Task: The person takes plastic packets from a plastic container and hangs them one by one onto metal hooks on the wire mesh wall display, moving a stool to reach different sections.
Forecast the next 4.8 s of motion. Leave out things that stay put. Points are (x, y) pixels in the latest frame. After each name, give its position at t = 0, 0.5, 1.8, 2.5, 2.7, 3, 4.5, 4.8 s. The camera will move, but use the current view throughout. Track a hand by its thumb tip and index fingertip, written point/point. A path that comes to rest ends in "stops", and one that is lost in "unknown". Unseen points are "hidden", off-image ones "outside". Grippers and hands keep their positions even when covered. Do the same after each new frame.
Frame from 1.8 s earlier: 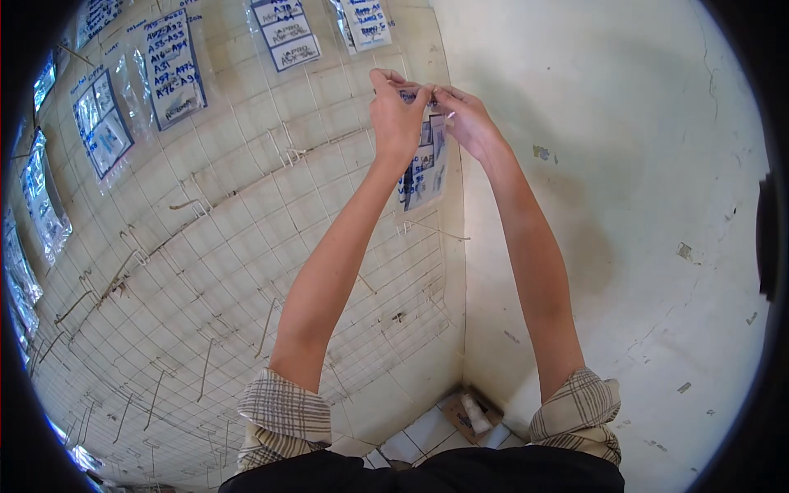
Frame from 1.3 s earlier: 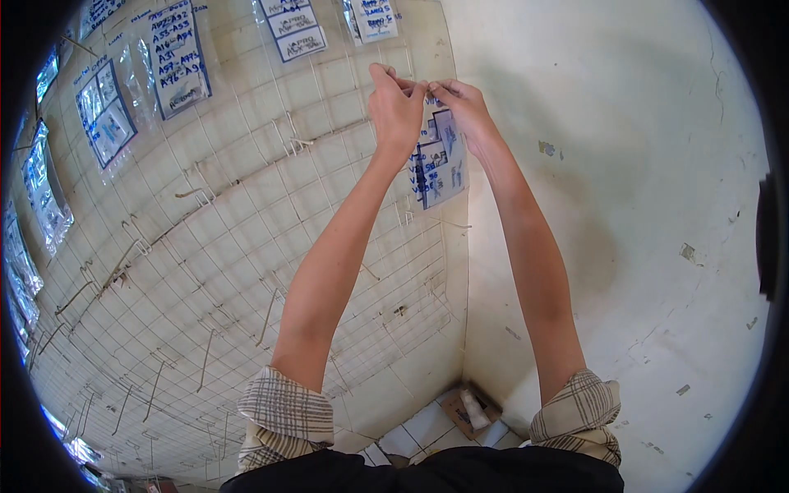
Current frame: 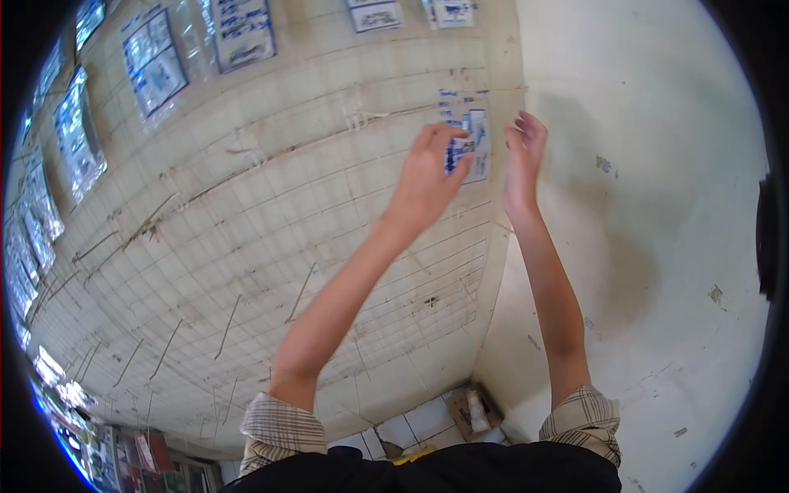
clear packet labeled Tombol Vivo: hidden hidden outside outside outside (185, 450) (383, 192) (382, 197)
left hand: (465, 154)/(462, 132) (320, 434)/(322, 425) outside outside (202, 492)/(200, 491) (157, 451)/(138, 438) (368, 123)/(341, 113) (363, 130)/(333, 119)
right hand: (506, 126)/(520, 115) (370, 442)/(364, 440) (287, 490)/(283, 490) outside (217, 487)/(209, 479) (179, 435)/(177, 426) (396, 112)/(400, 113) (388, 116)/(392, 117)

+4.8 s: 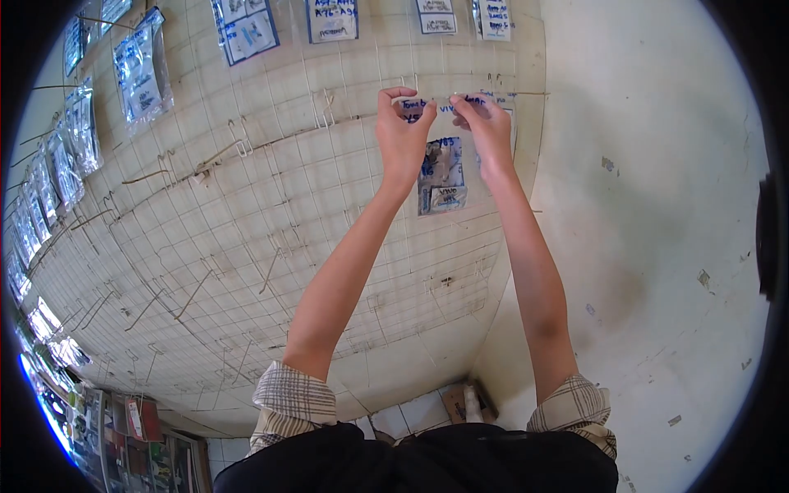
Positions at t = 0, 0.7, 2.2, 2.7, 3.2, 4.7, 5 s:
clear packet labeled Tombol Vivo: (441, 158) (418, 142) hidden hidden hidden (406, 140) (406, 140)
clear packet with blue Y02 model list: hidden hidden hidden (282, 480) (285, 476) (326, 326) (352, 230)
left hand: (434, 105)/(411, 94) (409, 99)/(396, 91) outside outside (287, 481)/(282, 482) (318, 296)/(291, 266) (338, 179)/(306, 150)
right hand: (454, 98)/(454, 101) (418, 97)/(423, 98) (376, 424)/(377, 423) (290, 465)/(287, 464) (284, 468)/(281, 468) (348, 297)/(354, 282) (368, 174)/(376, 168)

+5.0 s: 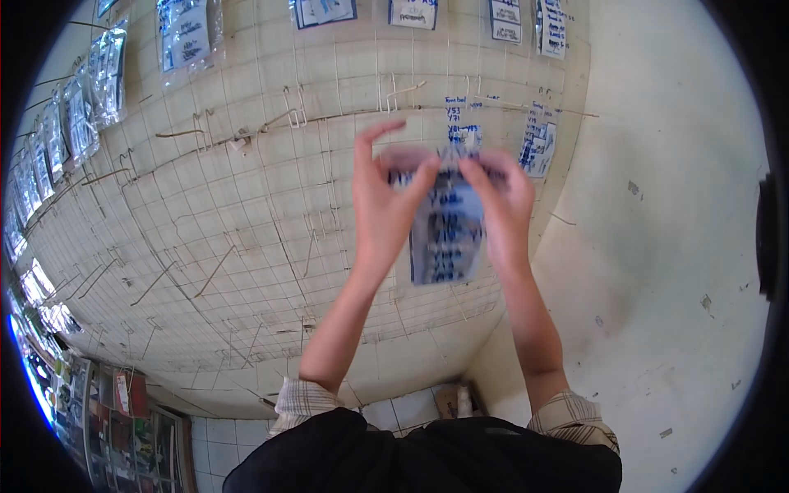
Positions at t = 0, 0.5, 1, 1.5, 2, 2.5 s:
clear packet with blue Y02 model list: (446, 219) (424, 155) (429, 151) (429, 150) (411, 158) (394, 147)
left hand: (434, 166)/(401, 131) (414, 87)/(375, 68) (419, 83)/(380, 64) (418, 85)/(384, 65) (395, 95)/(365, 81) (383, 103)/(362, 93)
right hand: (463, 166)/(468, 162) (437, 82)/(437, 88) (443, 81)/(442, 86) (442, 83)/(441, 89) (414, 94)/(417, 101) (401, 99)/(411, 97)

